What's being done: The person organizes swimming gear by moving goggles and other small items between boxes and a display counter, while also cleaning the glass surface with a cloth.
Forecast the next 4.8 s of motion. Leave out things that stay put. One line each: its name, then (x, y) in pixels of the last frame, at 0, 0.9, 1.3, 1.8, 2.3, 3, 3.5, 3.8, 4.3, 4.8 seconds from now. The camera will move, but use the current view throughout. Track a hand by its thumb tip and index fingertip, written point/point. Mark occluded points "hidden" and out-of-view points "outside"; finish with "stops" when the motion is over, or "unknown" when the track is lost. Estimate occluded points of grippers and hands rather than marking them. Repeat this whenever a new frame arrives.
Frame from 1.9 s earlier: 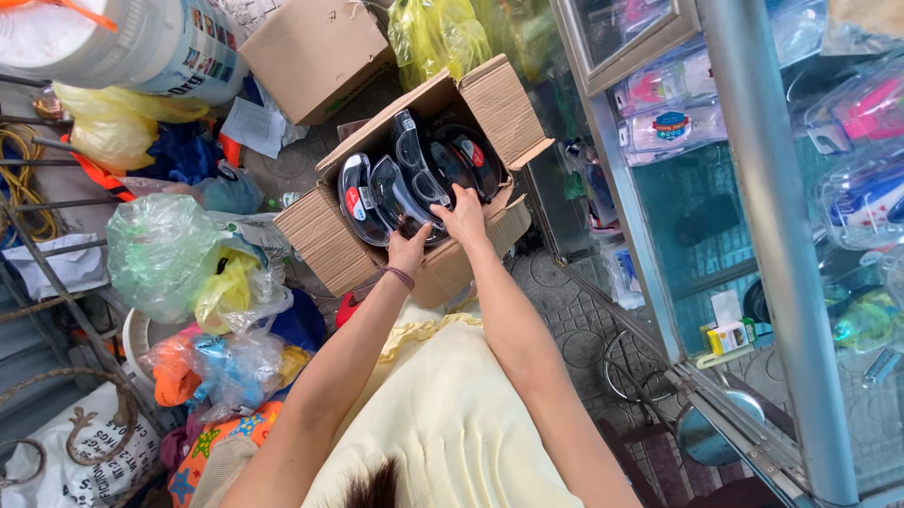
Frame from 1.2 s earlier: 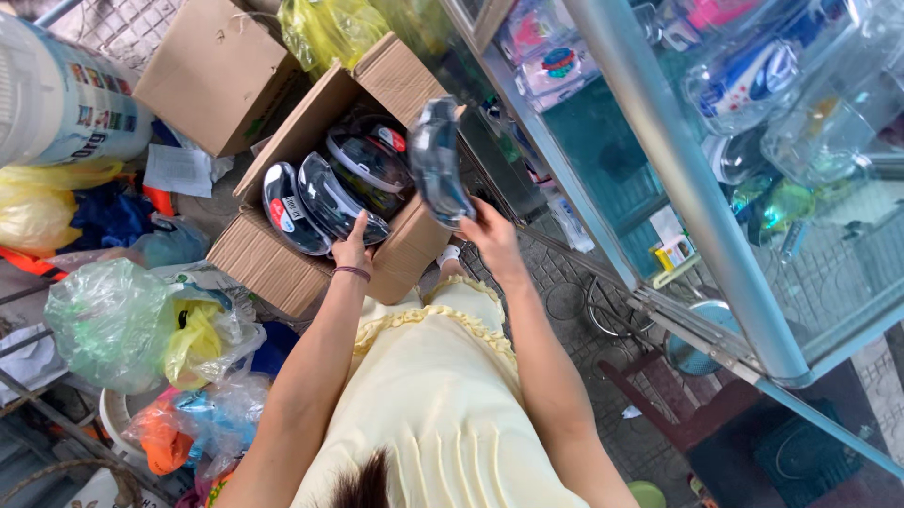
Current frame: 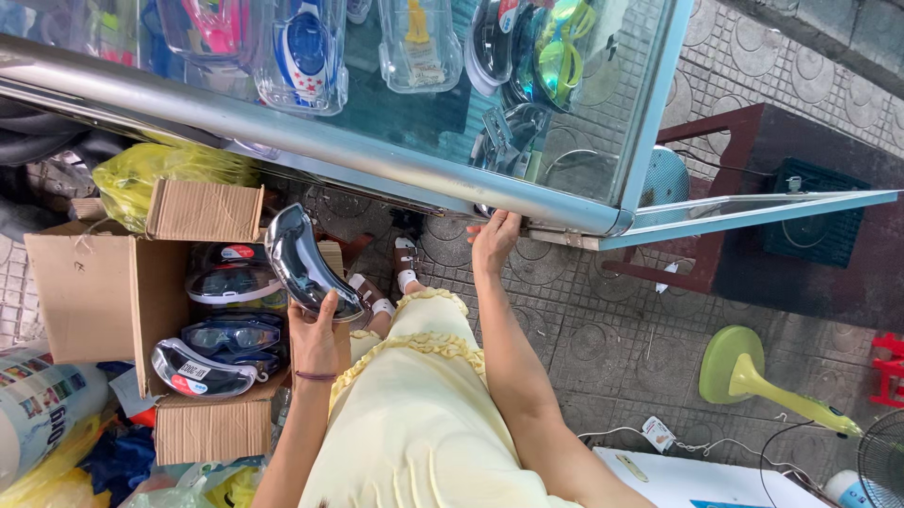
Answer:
dark curved goggle case: (506, 148) (564, 39) (564, 27) (558, 58) (641, 66) stops
black curved goggle case: (308, 264) (300, 263) (331, 254) (489, 62) (523, 77) hidden hidden hidden hidden hidden
white-rimmed curved goggle case: (233, 284) (233, 284) (233, 284) (233, 284) (233, 284) (233, 284) (233, 284) (233, 284) (238, 275) (218, 299)
left hand: (331, 296)/(314, 290) (325, 297)/(308, 294) (355, 283)/(342, 285) (510, 83)/(486, 79) (541, 61)/(499, 65) (590, 80)/(585, 36) (369, 258)/(364, 245) (255, 341)/(247, 336) (273, 307)/(261, 308) (240, 299)/(241, 297)
right hand: (505, 205)/(503, 197) (573, 81)/(570, 76) (584, 85)/(573, 80) (581, 109)/(579, 98) (576, 106)/(592, 104) (562, 112)/(593, 111) (431, 182)/(437, 164) (283, 276)/(280, 263) (275, 290)/(269, 251) (252, 324)/(240, 281)

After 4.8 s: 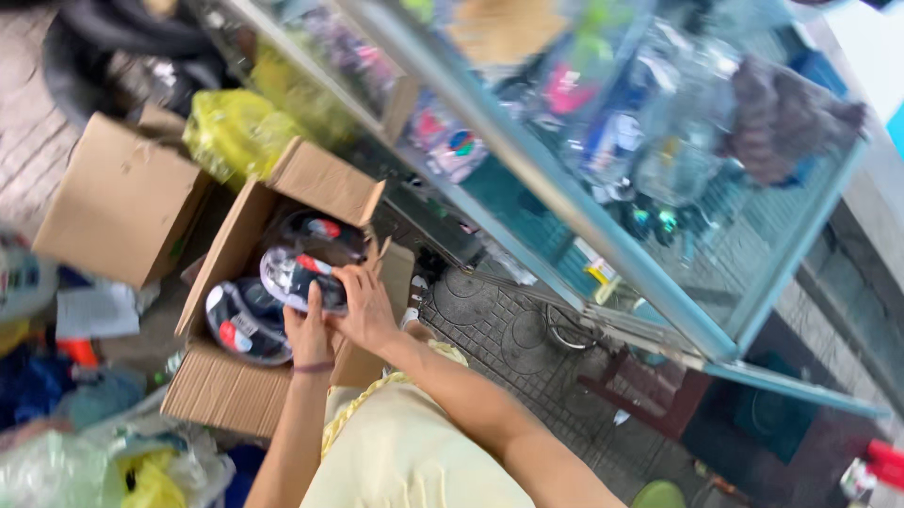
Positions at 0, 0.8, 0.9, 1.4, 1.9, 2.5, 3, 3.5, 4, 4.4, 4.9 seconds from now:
white-rimmed curved goggle case: (302, 281) (612, 182) (626, 160) (617, 166) hidden hidden hidden hidden hidden hidden hidden
dark curved goggle case: hidden hidden hidden hidden hidden hidden hidden hidden (598, 211) (591, 234) (630, 179)
left hand: (313, 286)/(308, 283) (592, 180)/(583, 177) (592, 168)/(583, 164) (607, 149)/(594, 140) (570, 191)/(562, 184) (492, 260)/(491, 250) (482, 229)/(471, 208) (487, 231)/(478, 214) (552, 249)/(541, 228) (580, 262)/(566, 246) (614, 202)/(605, 184)
right hand: (327, 317)/(337, 271) (605, 202)/(626, 186) (615, 203)/(646, 187) (612, 218)/(620, 205) (582, 200)/(590, 192) (552, 157)/(556, 154) (558, 139)/(561, 138) (571, 159)/(576, 159) (588, 245)/(595, 230) (582, 274)/(585, 262) (636, 201)/(644, 190)

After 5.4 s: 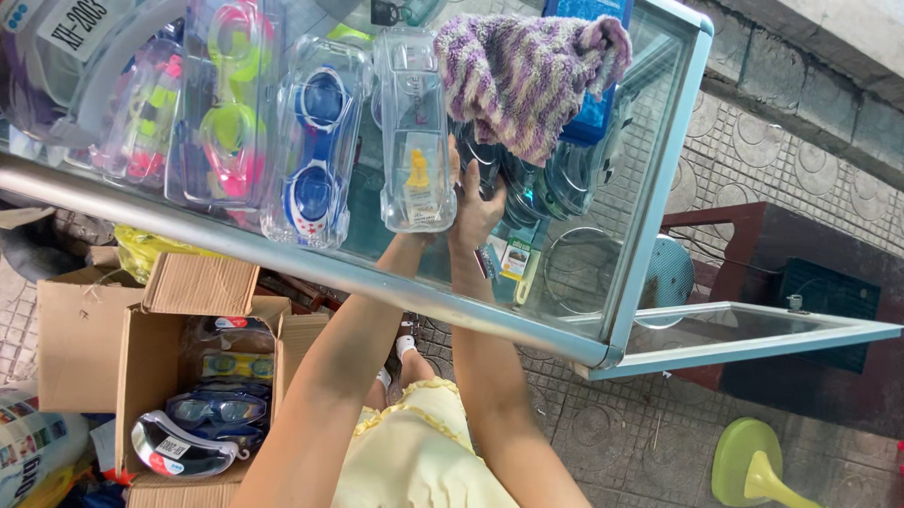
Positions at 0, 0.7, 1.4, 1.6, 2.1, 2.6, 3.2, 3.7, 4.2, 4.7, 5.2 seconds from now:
clear case of pale pink goggles: hidden hidden (257, 236) (279, 215) (208, 330) (360, 296) (406, 245) (481, 214) (483, 220) (450, 233) (450, 233)
left hand: (440, 163)/(451, 148) (427, 235)/(428, 215) (286, 323)/(293, 303) (280, 329)/(288, 308) (273, 315)/(278, 289) (362, 270)/(363, 259) (393, 234)/(382, 226) (456, 210)/(450, 210) (456, 219)/(421, 206) (445, 260)/(439, 248) (453, 261)/(444, 250)
right hand: (477, 166)/(481, 163) (444, 216)/(463, 202) (293, 203)/(339, 173) (307, 190)/(354, 166) (327, 337)/(341, 281) (441, 275)/(454, 251) (459, 278)/(469, 255) (477, 271)/(489, 248) (480, 274)/(508, 254) (448, 280)/(454, 266) (465, 254)/(482, 253)

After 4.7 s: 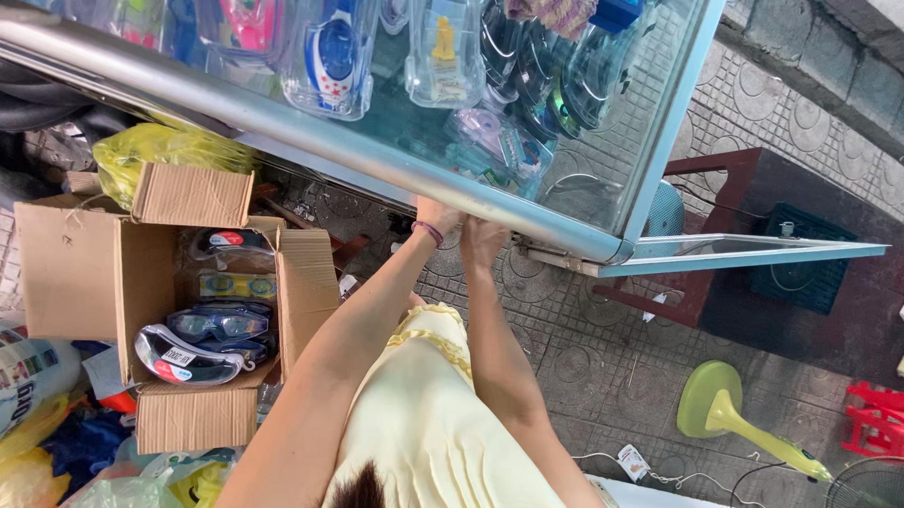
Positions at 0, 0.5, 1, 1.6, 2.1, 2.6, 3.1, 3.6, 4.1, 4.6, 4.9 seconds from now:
small green, white and yellow carton: hidden hidden (478, 180) (396, 256) (346, 276) (345, 249) (383, 258) (495, 207) (505, 208) (516, 209) (524, 209)
small white square packet: hidden hidden hidden hidden hidden hidden hidden (376, 262) (367, 257) (373, 258) (395, 247)
left hand: (472, 190)/(465, 179) (479, 192)/(468, 183) (481, 182)/(469, 183) (408, 262)/(407, 244) (367, 271)/(366, 249) (372, 249)/(372, 222) (394, 273)/(399, 246) (379, 256)/(381, 237) (370, 252)/(371, 234) (369, 254)/(370, 238) (390, 243)/(390, 238)
right hand: (473, 212)/(480, 197) (489, 188)/(505, 188) (485, 190)/(495, 199) (420, 318)/(419, 311) outside unknown

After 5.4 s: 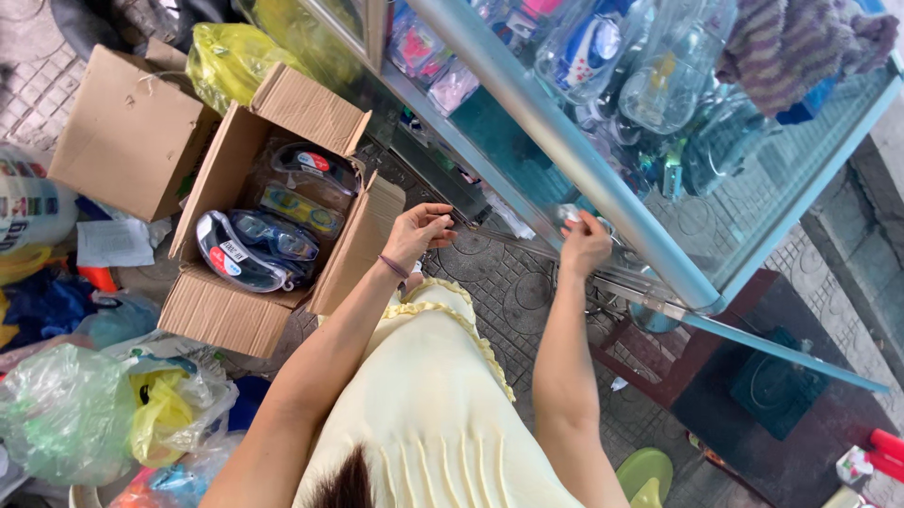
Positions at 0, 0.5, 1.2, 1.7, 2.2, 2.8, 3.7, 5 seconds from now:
small white square packet: (569, 214) (580, 225) (583, 228) (590, 229) stops
curved goggle case with red sticker: (314, 167) (314, 167) (314, 167) (301, 186) (265, 199) (636, 166) (739, 80) (809, 119)
left hand: (445, 218)/(449, 211) (455, 234)/(459, 229) (351, 193)/(349, 187) (331, 178)/(325, 193) (293, 226)/(269, 220) (557, 217)/(552, 166) (699, 106)/(683, 94) (664, 74)/(646, 57)
right hand: (576, 219)/(578, 211) (583, 229)/(587, 228) (568, 243)/(591, 222) (556, 242)/(573, 226) (518, 221)/(525, 208) (567, 199)/(583, 181) (615, 180)/(618, 168) (699, 170)/(685, 153)

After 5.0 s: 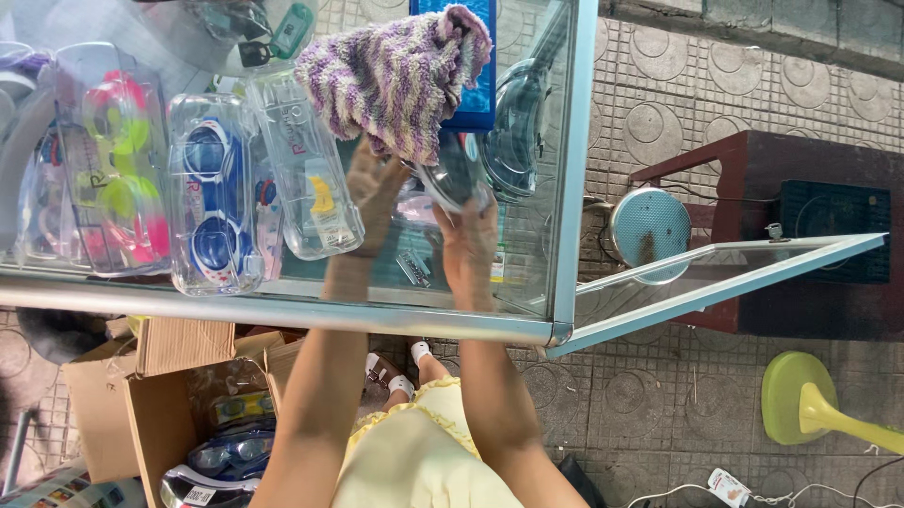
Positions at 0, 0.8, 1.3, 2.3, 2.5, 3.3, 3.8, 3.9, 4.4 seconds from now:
curved goggle case with red sticker: (452, 172) (465, 148) hidden hidden hidden hidden hidden hidden hidden
white-rimmed goggle case with barcode label: (205, 492) (205, 492) (205, 492) (176, 469) (191, 456) (270, 333) (427, 148) (442, 125) hidden
left hand: (371, 158)/(375, 134) (475, 137)/(448, 108) (363, 311)/(360, 300) (224, 446)/(192, 465) (234, 433)/(198, 454) (307, 349)/(284, 324) (428, 171)/(429, 159) (443, 132)/(438, 123) (461, 122)/(441, 106)
right hand: (478, 204)/(474, 183) (464, 178)/(486, 156) (383, 269)/(385, 252) (259, 414)/(257, 406) (259, 426)/(258, 417) (307, 363)/(327, 317) (425, 190)/(467, 153) (441, 169)/(484, 136) (464, 152)/(465, 135)

